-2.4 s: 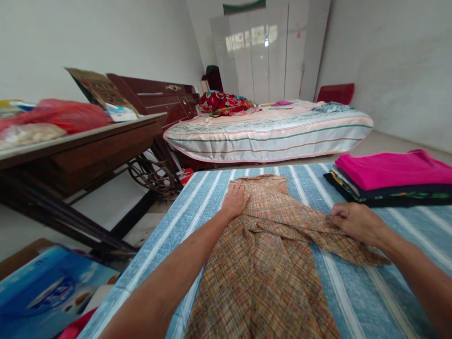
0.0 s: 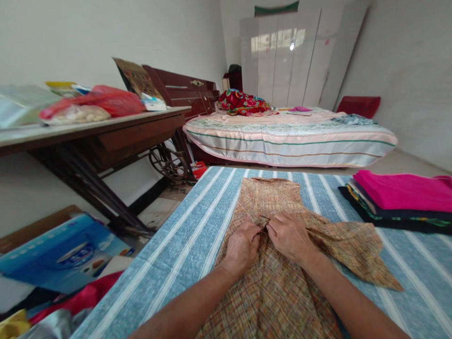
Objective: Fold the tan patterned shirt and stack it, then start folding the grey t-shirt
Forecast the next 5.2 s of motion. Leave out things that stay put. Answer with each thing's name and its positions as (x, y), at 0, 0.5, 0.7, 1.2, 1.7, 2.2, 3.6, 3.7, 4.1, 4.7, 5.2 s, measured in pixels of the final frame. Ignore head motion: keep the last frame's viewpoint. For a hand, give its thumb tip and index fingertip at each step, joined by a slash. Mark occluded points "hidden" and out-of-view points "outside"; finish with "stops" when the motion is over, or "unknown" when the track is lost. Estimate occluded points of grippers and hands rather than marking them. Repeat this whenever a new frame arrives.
tan patterned shirt: (272, 259) (272, 263) (271, 264) (271, 267) stops
left hand: (256, 237)/(262, 242) (258, 237)/(262, 247) (258, 237)/(260, 249) (256, 239)/(260, 237) (257, 236)/(265, 237) (260, 231)/(264, 233) (256, 234)/(259, 233) (257, 235)/(260, 232) (258, 236)/(258, 237) stops
right hand: (270, 225)/(272, 232) (268, 227)/(270, 232) (268, 228)/(270, 234) (265, 234)/(268, 240) (270, 237)/(271, 240) (354, 259)/(339, 245) (400, 301)/(371, 279) (394, 304)/(368, 282) (350, 286)/(334, 275) (326, 269)/(319, 269) (325, 271)/(324, 280)

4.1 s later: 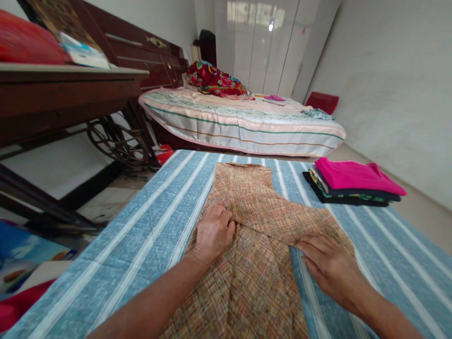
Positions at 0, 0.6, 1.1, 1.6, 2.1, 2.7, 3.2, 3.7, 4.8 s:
tan patterned shirt: (244, 250) (243, 250) (242, 250) (241, 249) (241, 246) (243, 244) (241, 244) (241, 242) (243, 237)
left hand: (231, 222)/(231, 223) (230, 222)/(231, 223) (229, 222)/(230, 225) (229, 224)/(229, 229) (236, 207)/(236, 211) (237, 185)/(240, 185) (238, 185)/(241, 182) (250, 194)/(253, 187) (260, 194)/(255, 186)
right hand: (306, 254)/(295, 247) (289, 244)/(284, 244) (288, 245)/(287, 253) (234, 247)/(234, 225) (232, 251)/(232, 228) (239, 241)/(238, 232) (274, 188)/(273, 191) (275, 191)/(273, 190) (334, 219)/(337, 220)

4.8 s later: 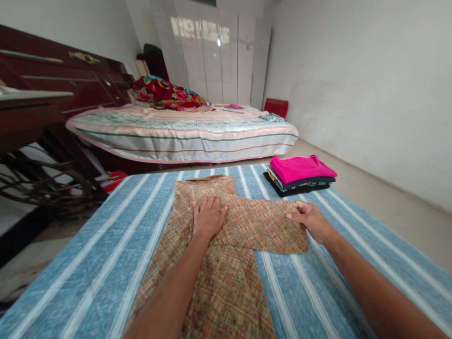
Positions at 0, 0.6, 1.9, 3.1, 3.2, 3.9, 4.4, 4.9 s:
tan patterned shirt: (210, 258) (210, 260) (212, 262) (215, 268) (216, 267) (217, 263) stops
left hand: (225, 207)/(220, 200) (231, 208)/(219, 199) (235, 213)/(219, 199) (235, 214)/(220, 200) (233, 213)/(219, 200) (176, 194)/(172, 196) (183, 190)/(180, 192) (173, 188)/(168, 186)
right hand: (286, 215)/(290, 214) (297, 218)/(299, 208) (243, 218)/(237, 209) (242, 266)/(243, 235) (239, 277)/(239, 242) (240, 280)/(238, 246) stops

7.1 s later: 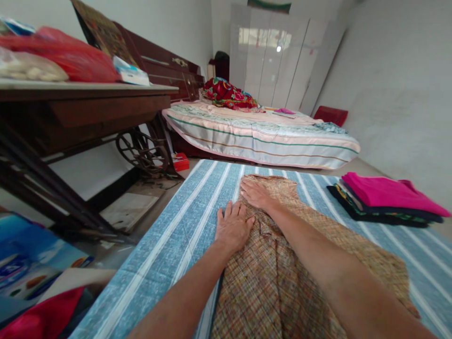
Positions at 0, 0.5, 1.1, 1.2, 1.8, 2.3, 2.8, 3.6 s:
tan patterned shirt: (275, 256) (271, 257) (271, 290) stops
left hand: (253, 218)/(247, 207) (250, 215)/(246, 205) (248, 270)/(245, 245) (246, 274)/(242, 248) outside/(258, 317) outside outside outside
right hand: (242, 192)/(240, 185) (277, 209)/(270, 204) outside/(397, 329) outside unknown

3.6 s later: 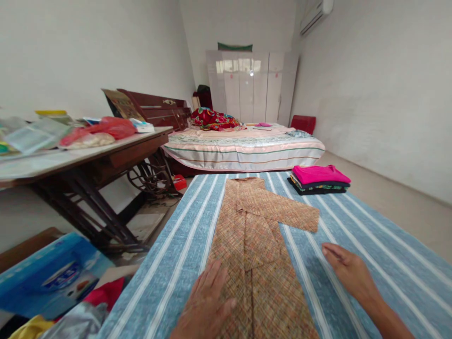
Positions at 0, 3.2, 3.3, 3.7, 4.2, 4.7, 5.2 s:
tan patterned shirt: (251, 250) (247, 239) (247, 240) (245, 239) (246, 242) (248, 255) (249, 255)
right hand: (325, 250)/(320, 247) (248, 239)/(252, 220) (248, 239)/(252, 220) (248, 238)/(251, 220) (249, 238)/(253, 220) stops

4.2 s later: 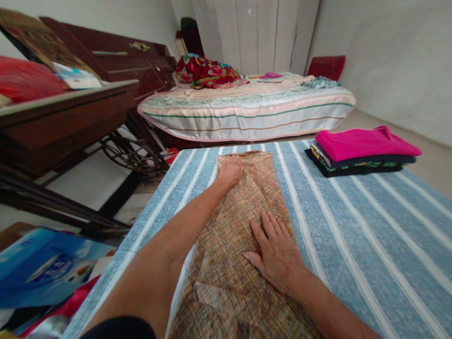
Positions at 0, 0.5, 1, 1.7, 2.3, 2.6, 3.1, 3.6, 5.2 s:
tan patterned shirt: (246, 235) (249, 258) (250, 257) (252, 259) (250, 277) (251, 283) (252, 304) (250, 315) (247, 330)
left hand: (243, 168)/(245, 163) (258, 206)/(253, 190) (265, 191)/(256, 177) (264, 209)/(255, 192) (244, 257)/(239, 229) (245, 267)/(236, 238) (241, 295)/(235, 259) outside outside
right hand: (246, 253)/(253, 223) (248, 253)/(258, 221) (249, 253)/(258, 221) (249, 252)/(259, 220) (250, 267)/(261, 230) (248, 275)/(263, 233) (245, 334)/(255, 270) outside outside

